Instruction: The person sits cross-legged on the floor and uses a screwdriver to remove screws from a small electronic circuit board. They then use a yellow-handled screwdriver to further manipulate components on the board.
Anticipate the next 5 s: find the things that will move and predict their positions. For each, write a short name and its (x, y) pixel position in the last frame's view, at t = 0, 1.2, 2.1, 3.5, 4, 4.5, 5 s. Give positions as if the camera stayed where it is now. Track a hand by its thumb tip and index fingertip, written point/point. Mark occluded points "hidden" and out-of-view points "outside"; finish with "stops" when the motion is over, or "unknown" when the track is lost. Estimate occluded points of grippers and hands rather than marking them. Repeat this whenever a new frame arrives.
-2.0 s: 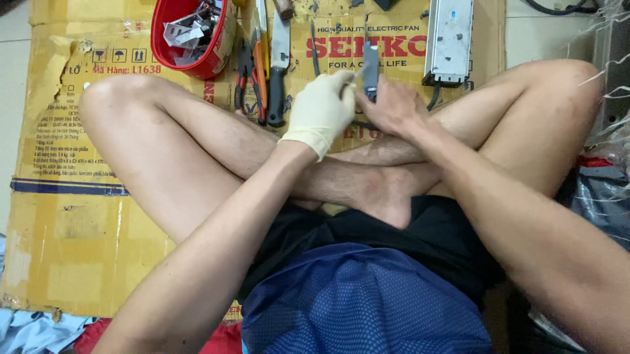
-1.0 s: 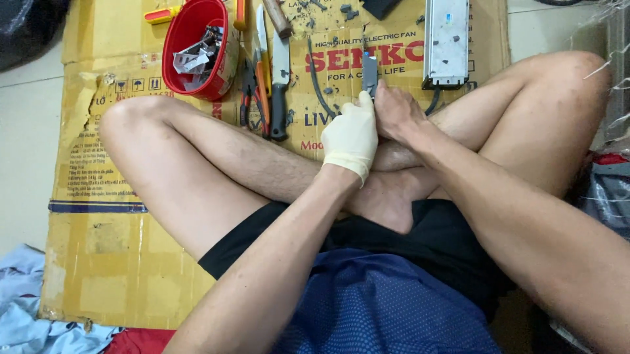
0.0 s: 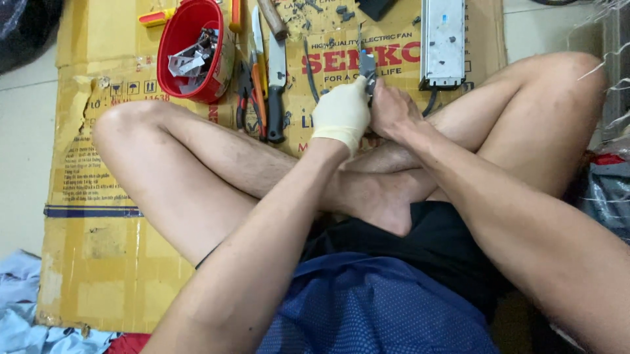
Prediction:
small circuit board: (367, 61) (354, 72) (365, 62) (361, 76) stops
left hand: (361, 96)/(365, 84) (367, 88)/(357, 91) (370, 87)/(370, 74) (359, 119)/(359, 105) (359, 115)/(359, 114) (350, 88)/(356, 81) (363, 112)/(366, 111)
right hand: (371, 109)/(379, 94) (367, 89)/(371, 120) (368, 117)/(372, 98) (361, 112)/(374, 106) (368, 111)/(375, 105) (363, 120)/(368, 113) (371, 110)/(372, 112)

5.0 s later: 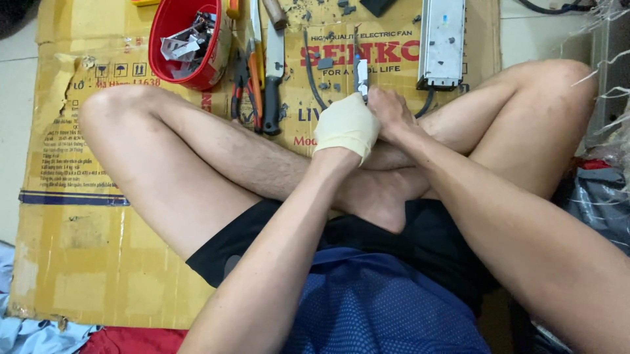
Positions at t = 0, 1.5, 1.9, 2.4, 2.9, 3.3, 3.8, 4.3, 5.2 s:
small circuit board: (361, 73) (365, 53) (360, 93) (361, 69) (365, 65) (355, 88) (361, 84) (348, 81) (356, 79)
small yellow-handled screwdriver: hidden hidden hidden hidden hidden (326, 79) (349, 110) (346, 117) (354, 115)
left hand: (365, 108)/(367, 108) (370, 78)/(364, 72) (360, 59)/(359, 40) (355, 105)/(357, 93) (364, 87)/(363, 80) (323, 95)/(325, 83) (349, 127)/(350, 107) (348, 129)/(350, 110) (354, 127)/(357, 111)
right hand: (371, 107)/(371, 110) (353, 113)/(368, 101) (344, 116)/(368, 77) (366, 104)/(369, 100) (355, 110)/(372, 93) (342, 119)/(360, 119) (364, 98)/(366, 105) (352, 114)/(361, 107) (346, 112)/(363, 106)

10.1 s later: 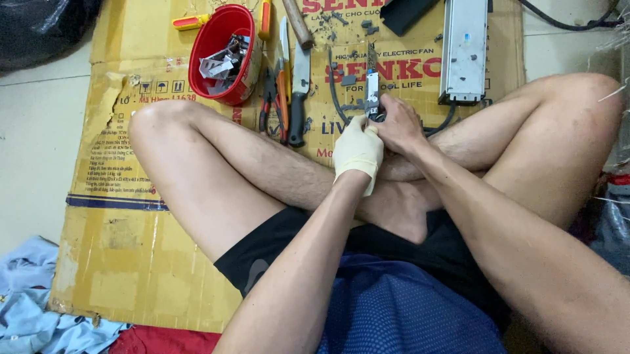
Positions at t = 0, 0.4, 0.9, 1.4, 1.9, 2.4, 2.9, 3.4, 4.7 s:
small circuit board: (373, 86) (377, 82) (379, 80) (379, 70) (379, 92) (379, 94) (377, 100) (379, 94) (381, 91)
small yellow-handled screwdriver: (366, 120) (370, 115) (370, 113) (369, 100) (372, 115) (353, 114) (356, 117) (370, 121) (380, 115)
left hand: (372, 129)/(371, 121) (375, 122)/(373, 115) (375, 115)/(370, 109) (370, 97)/(371, 94) (368, 122)/(373, 103) (358, 131)/(361, 116) (361, 127)/(356, 115) (372, 126)/(377, 114) (384, 117)/(391, 113)
right hand: (360, 119)/(380, 115) (369, 116)/(382, 110) (371, 112)/(382, 106) (376, 107)/(382, 97) (372, 128)/(387, 123) (385, 89)/(386, 110) (402, 83)/(392, 100) (374, 122)/(387, 126) (380, 123)/(386, 125)

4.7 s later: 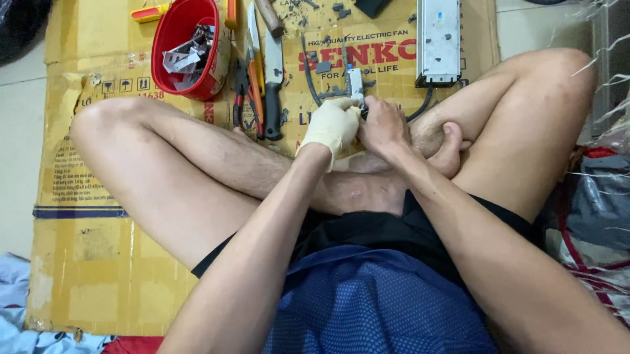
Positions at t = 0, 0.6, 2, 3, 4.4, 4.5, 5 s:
small circuit board: (354, 84) (352, 82) (353, 83) (350, 83) (327, 82) (328, 92) (327, 94)
small yellow-handled screwdriver: (354, 108) (350, 103) (351, 105) (349, 110) (336, 116) (333, 114) (337, 122)
left hand: (359, 110)/(366, 105) (353, 103)/(358, 97) (359, 105)/(363, 99) (349, 116)/(355, 101) (329, 127)/(331, 120) (328, 127)/(330, 116) (331, 132)/(337, 123)
right hand: (356, 115)/(363, 117) (354, 116)/(360, 114) (350, 115)/(361, 115) (351, 117)/(359, 113) (354, 117)/(364, 87) stops

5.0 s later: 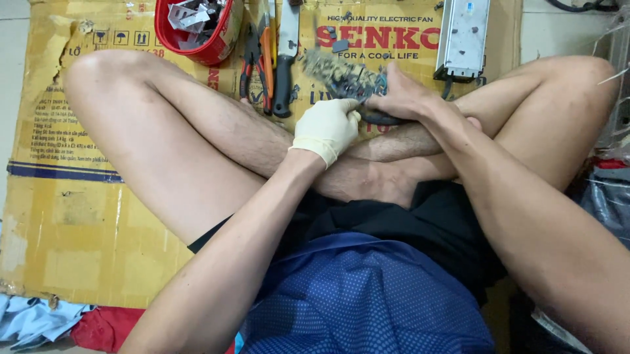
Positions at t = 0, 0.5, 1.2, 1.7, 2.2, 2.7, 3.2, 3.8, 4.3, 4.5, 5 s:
small yellow-handled screwdriver: (358, 106) hidden hidden (360, 102) (355, 108) (343, 104) (345, 105) (347, 104) stops
left hand: (351, 116)/(357, 108) (355, 117)/(348, 114) (362, 107)/(363, 111) (362, 106)/(361, 104) (354, 119)/(356, 112) (343, 112)/(343, 104) stops
right hand: (371, 103)/(387, 74) (367, 114)/(383, 77) (366, 111)/(384, 85) (361, 111)/(383, 84) (363, 106)/(387, 72) (362, 98)/(373, 64) (360, 104)/(378, 71) stops

